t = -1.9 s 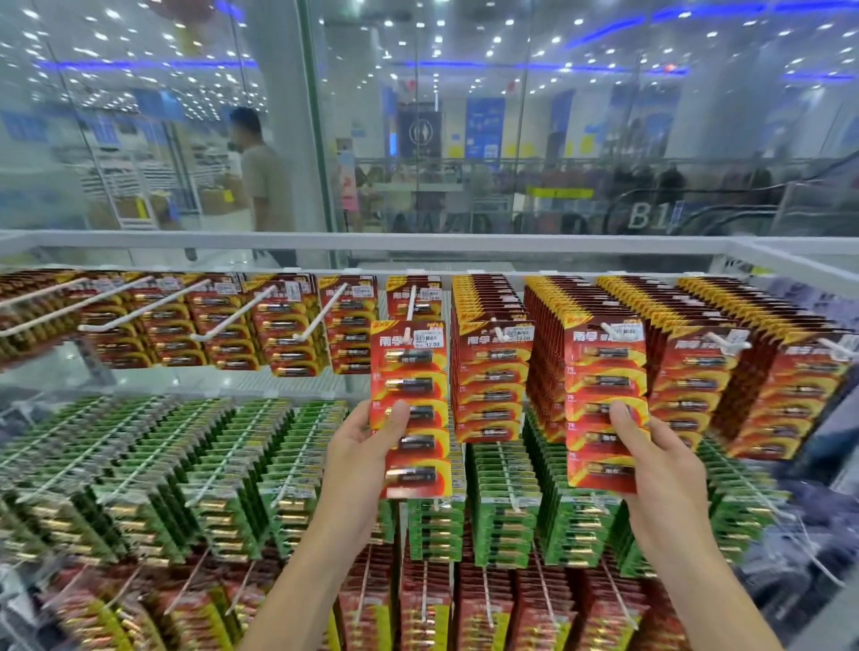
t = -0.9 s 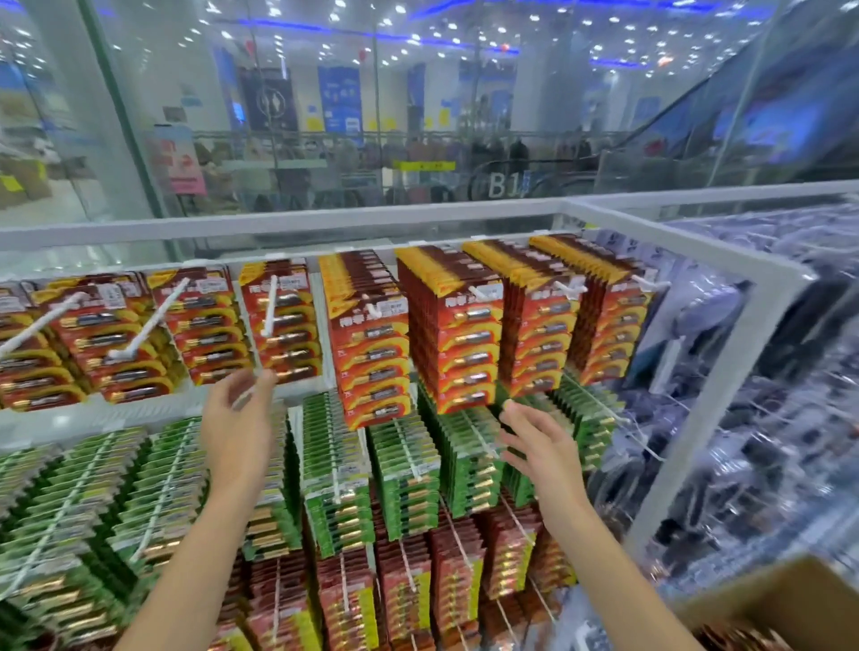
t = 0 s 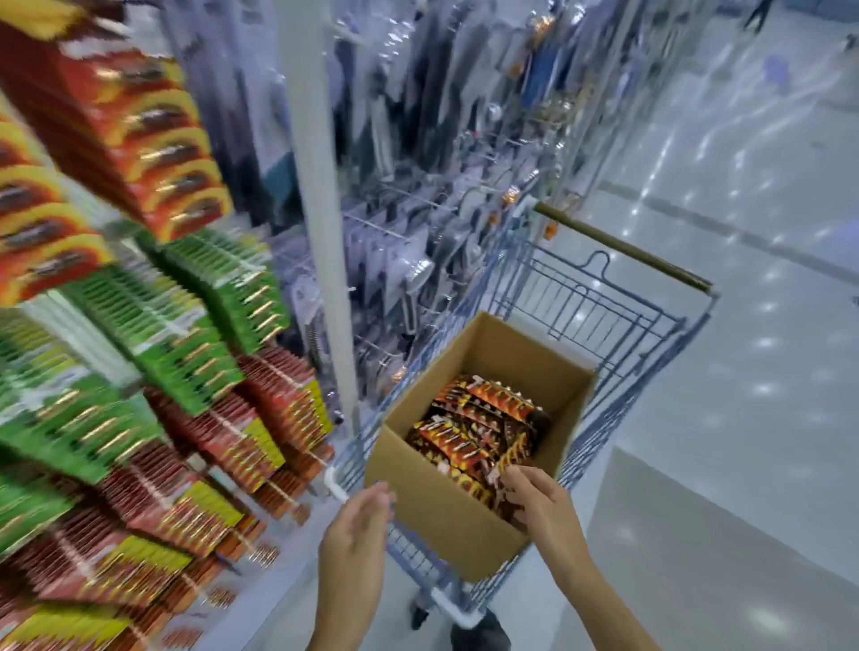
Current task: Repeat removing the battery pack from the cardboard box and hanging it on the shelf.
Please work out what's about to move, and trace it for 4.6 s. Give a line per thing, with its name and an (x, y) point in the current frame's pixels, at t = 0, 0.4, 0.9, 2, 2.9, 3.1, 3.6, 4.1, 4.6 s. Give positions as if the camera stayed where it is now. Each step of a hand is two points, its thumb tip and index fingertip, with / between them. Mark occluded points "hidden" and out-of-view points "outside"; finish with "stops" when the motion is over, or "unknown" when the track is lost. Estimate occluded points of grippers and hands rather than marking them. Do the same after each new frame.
red and yellow battery pack: hidden (513, 381) (500, 390) (489, 369) (384, 392) (269, 455) outside outside outside
red and yellow battery pack: hidden hidden hidden (512, 382) (495, 351) (423, 397) (124, 535) (116, 489) (30, 508)
left hand: (392, 484)/(403, 480) (498, 409)/(502, 417) (515, 393)/(498, 416) (513, 386)/(464, 401) (401, 427)/(370, 394) (273, 490)/(252, 452) outside outside unknown
right hand: (508, 463)/(499, 469) (561, 402)/(555, 409) (575, 380)/(568, 385) (516, 389)/(513, 387) (497, 330)/(480, 333) (426, 370)/(408, 369) (172, 444)/(135, 442) (156, 404)/(117, 419) (6, 452)/(55, 441)

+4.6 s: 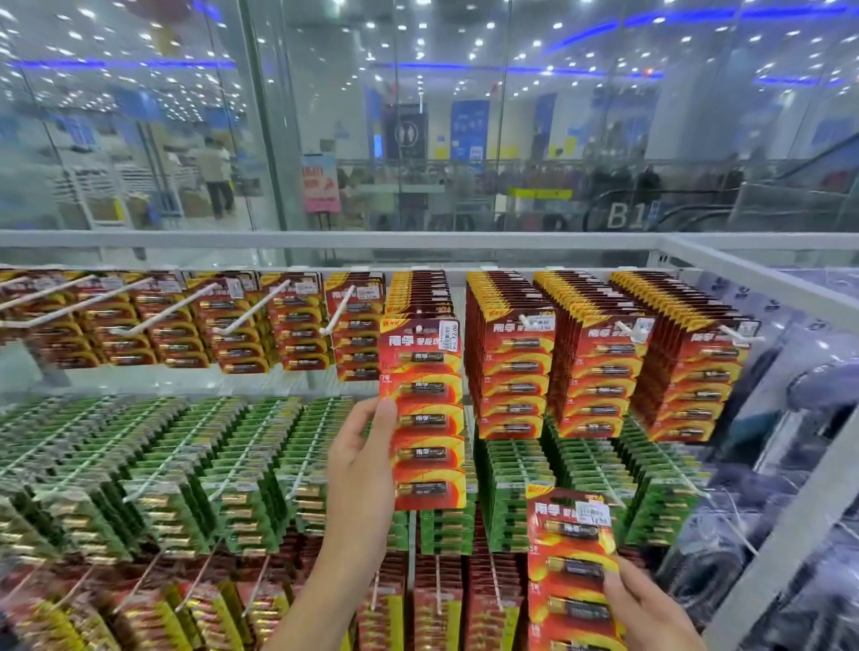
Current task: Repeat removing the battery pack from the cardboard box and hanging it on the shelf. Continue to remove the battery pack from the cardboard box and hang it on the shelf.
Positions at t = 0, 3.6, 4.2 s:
red and yellow battery pack: (423, 411) (431, 387) (431, 387)
red and yellow battery pack: (573, 580) (360, 334) (360, 334)
left hand: (390, 398)/(412, 403) (247, 640)/outside outside
right hand: (588, 542)/(561, 536) (382, 506)/(386, 490) outside

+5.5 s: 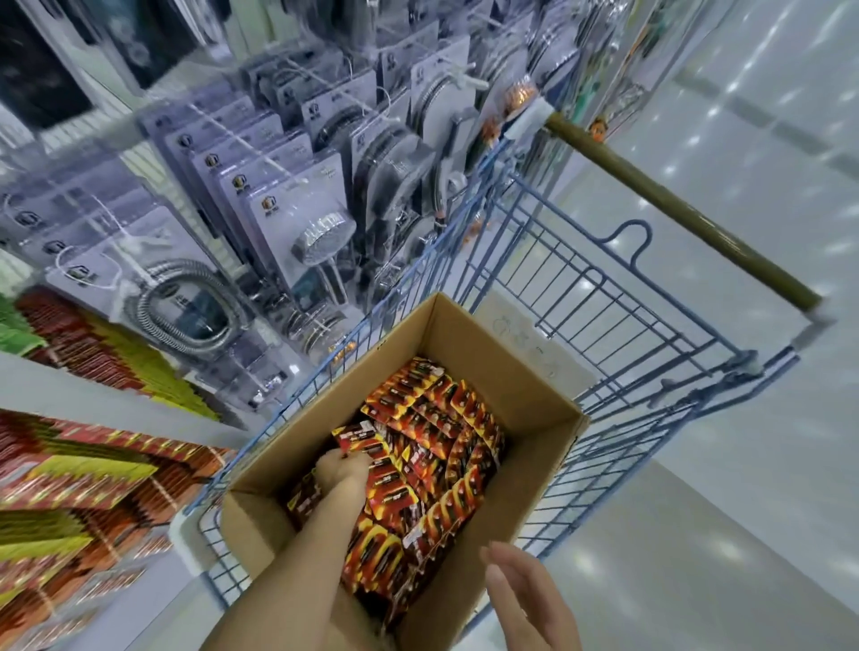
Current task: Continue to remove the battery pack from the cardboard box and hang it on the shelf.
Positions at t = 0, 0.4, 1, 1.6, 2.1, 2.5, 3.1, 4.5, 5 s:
red and yellow battery pack: hidden (365, 484) (286, 502) (205, 599) outside hidden hidden hidden hidden
red and yellow battery pack: hidden hidden (407, 394) (400, 478) outside hidden hidden hidden hidden

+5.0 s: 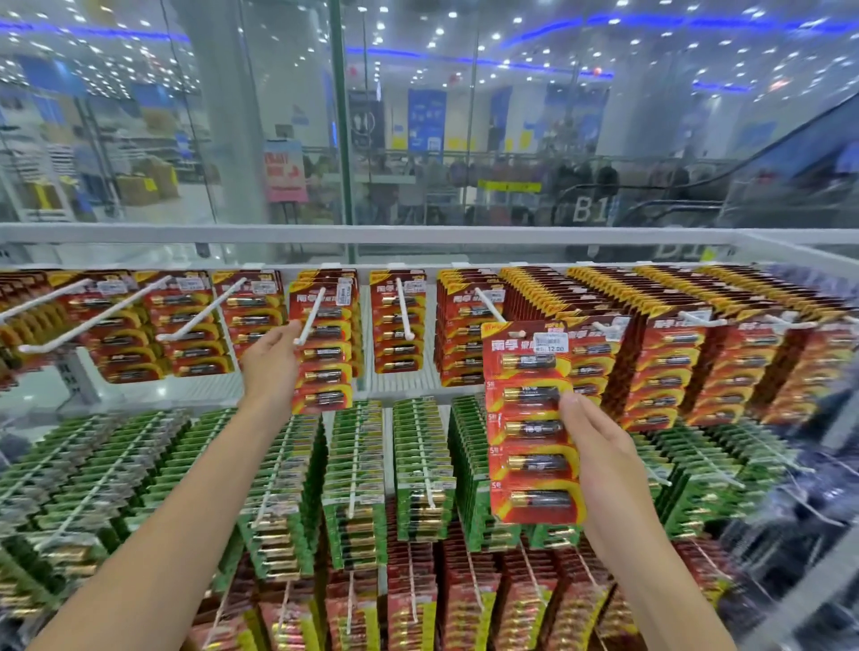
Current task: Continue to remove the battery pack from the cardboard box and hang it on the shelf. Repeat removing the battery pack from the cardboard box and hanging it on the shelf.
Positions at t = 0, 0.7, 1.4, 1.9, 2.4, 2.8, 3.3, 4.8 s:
red and yellow battery pack: (533, 421) (480, 353) (469, 339) (469, 339) hidden hidden hidden hidden
left hand: (295, 332)/(307, 325) (299, 322)/(300, 321) (280, 375)/(292, 373) (390, 541)/(404, 530) outside outside outside outside
right hand: (565, 393)/(537, 391) (504, 335)/(483, 345) (497, 381)/(497, 373) (605, 598)/(594, 591) outside outside outside outside

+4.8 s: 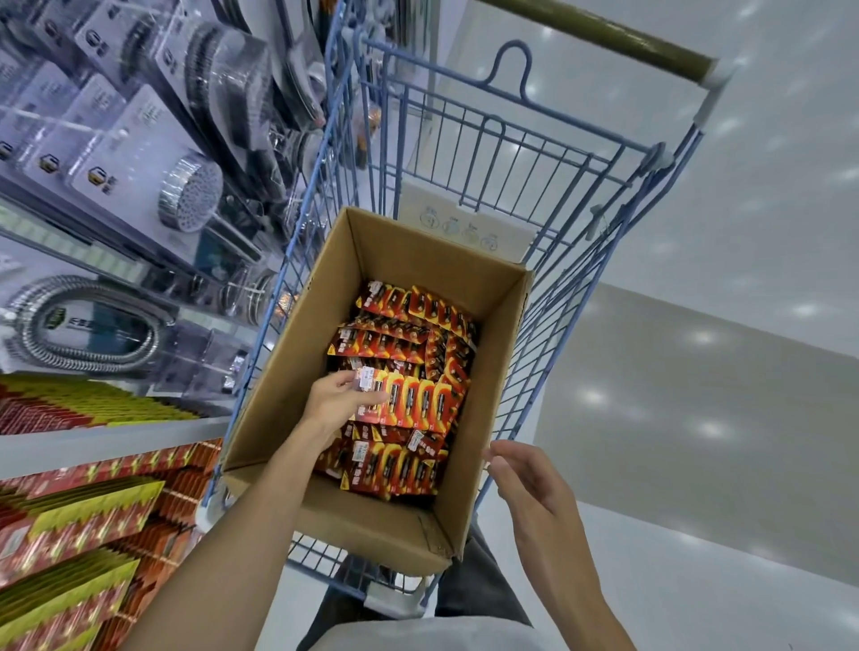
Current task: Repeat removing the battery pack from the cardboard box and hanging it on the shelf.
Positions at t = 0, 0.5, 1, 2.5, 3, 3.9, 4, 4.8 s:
red and yellow battery pack: (407, 400) (434, 373) (345, 361) (271, 488) (277, 480) (238, 478) (216, 479) outside
red and yellow battery pack: hidden hidden hidden hidden (434, 424) (363, 398) (355, 408) outside
left hand: (389, 397)/(362, 379) (426, 377)/(416, 372) (318, 350)/(328, 345) (262, 465)/(250, 453) (265, 468)/(261, 449) (220, 463)/(219, 439) (196, 467)/(196, 439) unknown
right hand: (495, 455)/(484, 448) (489, 458)/(479, 451) (463, 433)/(454, 424) (400, 338)/(401, 335) (442, 407)/(423, 402) (371, 398)/(367, 385) (365, 407)/(361, 391) outside

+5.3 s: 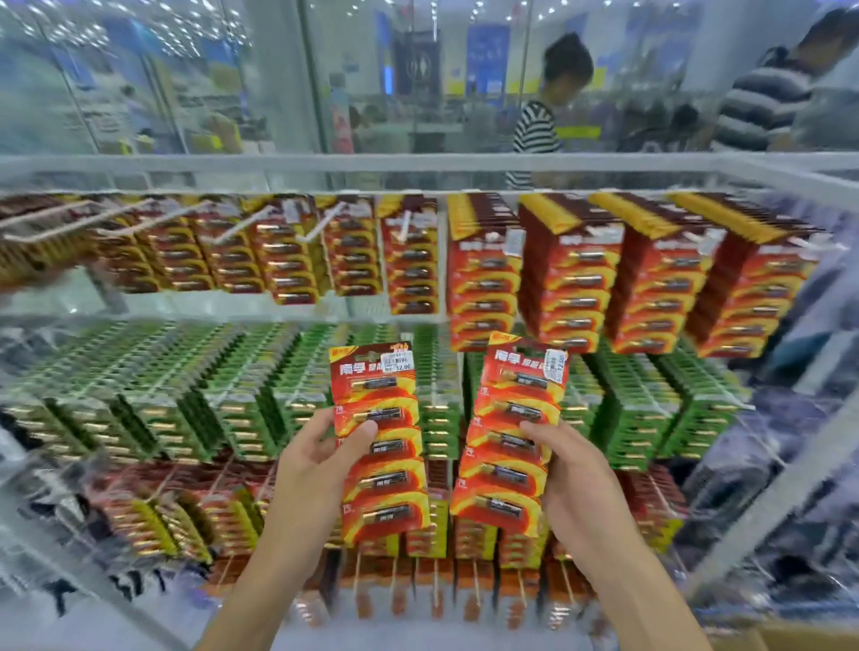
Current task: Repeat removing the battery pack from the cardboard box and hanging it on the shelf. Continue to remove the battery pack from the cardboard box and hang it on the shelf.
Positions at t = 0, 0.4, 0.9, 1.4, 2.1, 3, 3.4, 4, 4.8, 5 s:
red and yellow battery pack: (380, 442) (300, 396) (455, 325) (498, 315) (484, 301) (480, 300) (486, 297) hidden hidden hidden
red and yellow battery pack: (510, 434) (416, 394) (571, 355) (636, 352) (616, 319) (603, 320) (583, 295) hidden hidden hidden
left hand: (368, 424)/(369, 406) (293, 376)/(293, 363) (443, 310)/(450, 300) (487, 297)/(485, 288) (477, 284)/(483, 285) (457, 286)/(474, 289) (467, 301)/(473, 305) (694, 586)/(705, 596) outside outside
right hand: (516, 425)/(504, 410) (426, 382)/(425, 371) (583, 345)/(572, 333) (650, 338)/(628, 326) (625, 303)/(614, 293) (605, 296)/(597, 291) (591, 291)/(581, 305) outside outside outside

